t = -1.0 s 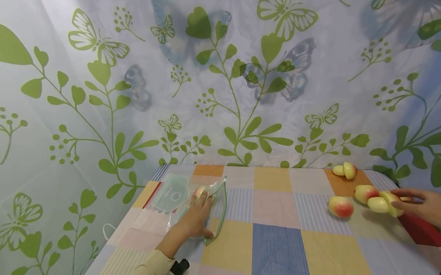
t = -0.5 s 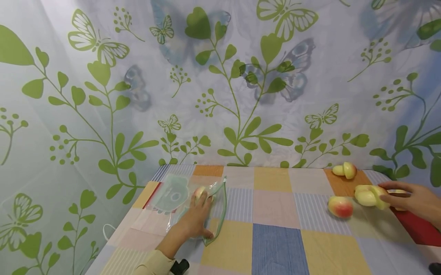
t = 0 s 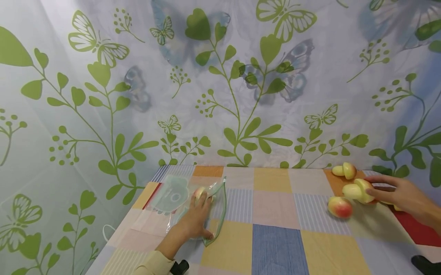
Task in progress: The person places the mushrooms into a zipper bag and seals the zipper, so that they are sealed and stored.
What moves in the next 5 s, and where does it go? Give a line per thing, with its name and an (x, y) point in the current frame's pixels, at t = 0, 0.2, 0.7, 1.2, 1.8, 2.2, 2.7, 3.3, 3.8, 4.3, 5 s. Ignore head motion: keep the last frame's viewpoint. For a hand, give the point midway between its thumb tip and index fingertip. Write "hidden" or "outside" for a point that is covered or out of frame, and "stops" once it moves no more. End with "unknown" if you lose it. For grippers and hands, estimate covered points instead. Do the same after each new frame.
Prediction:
yellow toy mushroom with red-tipped cap: (358, 191) (354, 191) (338, 188) (323, 186) (301, 190) (291, 190) (281, 191) (268, 191) (254, 193) (242, 196) (224, 202)
right hand: (371, 185) (365, 184) (349, 183) (332, 182) (309, 185) (298, 187) (288, 187) (274, 189) (260, 190) (248, 193) (230, 198)

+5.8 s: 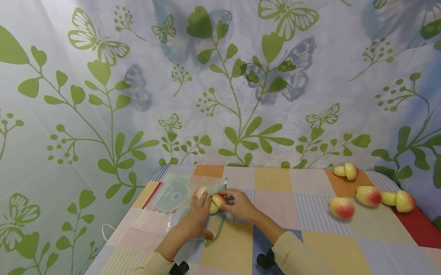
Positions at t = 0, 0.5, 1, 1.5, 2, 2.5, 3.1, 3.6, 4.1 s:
yellow toy mushroom with red-tipped cap: (217, 202) (216, 201) (211, 201) (200, 196) stops
right hand: (222, 201) (221, 201) (217, 201) (223, 198) (237, 193) (255, 189) (271, 185) (291, 180) (321, 175)

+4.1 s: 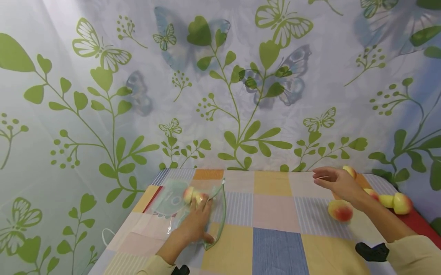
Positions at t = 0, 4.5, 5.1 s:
yellow toy mushroom with red-tipped cap: (398, 202) hidden (364, 185)

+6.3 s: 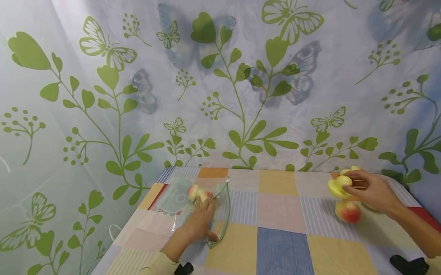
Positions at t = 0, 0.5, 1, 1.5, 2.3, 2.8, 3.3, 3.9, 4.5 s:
yellow toy mushroom with red-tipped cap: (340, 187) (330, 189) (318, 192) (303, 193) (288, 193) (276, 193) (263, 193) (249, 195) (232, 199)
right hand: (346, 182) (339, 185) (329, 190) (312, 191) (295, 192) (284, 192) (271, 194) (257, 195) (238, 200)

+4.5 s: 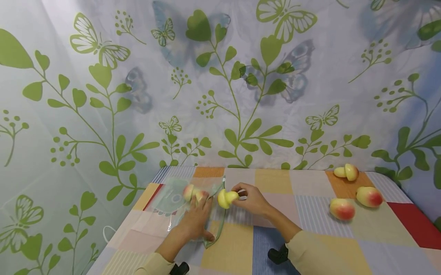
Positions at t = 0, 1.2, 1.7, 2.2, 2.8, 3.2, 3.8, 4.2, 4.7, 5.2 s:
yellow toy mushroom with red-tipped cap: (227, 198) (216, 201) (213, 202) (205, 201) stops
right hand: (234, 199) (223, 201) (220, 202) (214, 205) (228, 198) (237, 196) (254, 190) (277, 182) (327, 171) (375, 173)

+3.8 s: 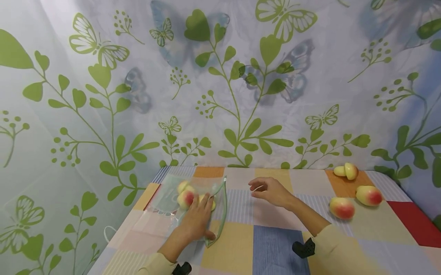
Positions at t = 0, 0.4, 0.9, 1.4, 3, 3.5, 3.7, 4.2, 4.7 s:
yellow toy mushroom with red-tipped cap: (369, 196) (369, 196) (369, 196) (369, 196) (372, 196) (371, 195) (371, 195) (370, 191) (364, 184)
right hand: (254, 190) (277, 181) (327, 170) (374, 172) (390, 197) unknown

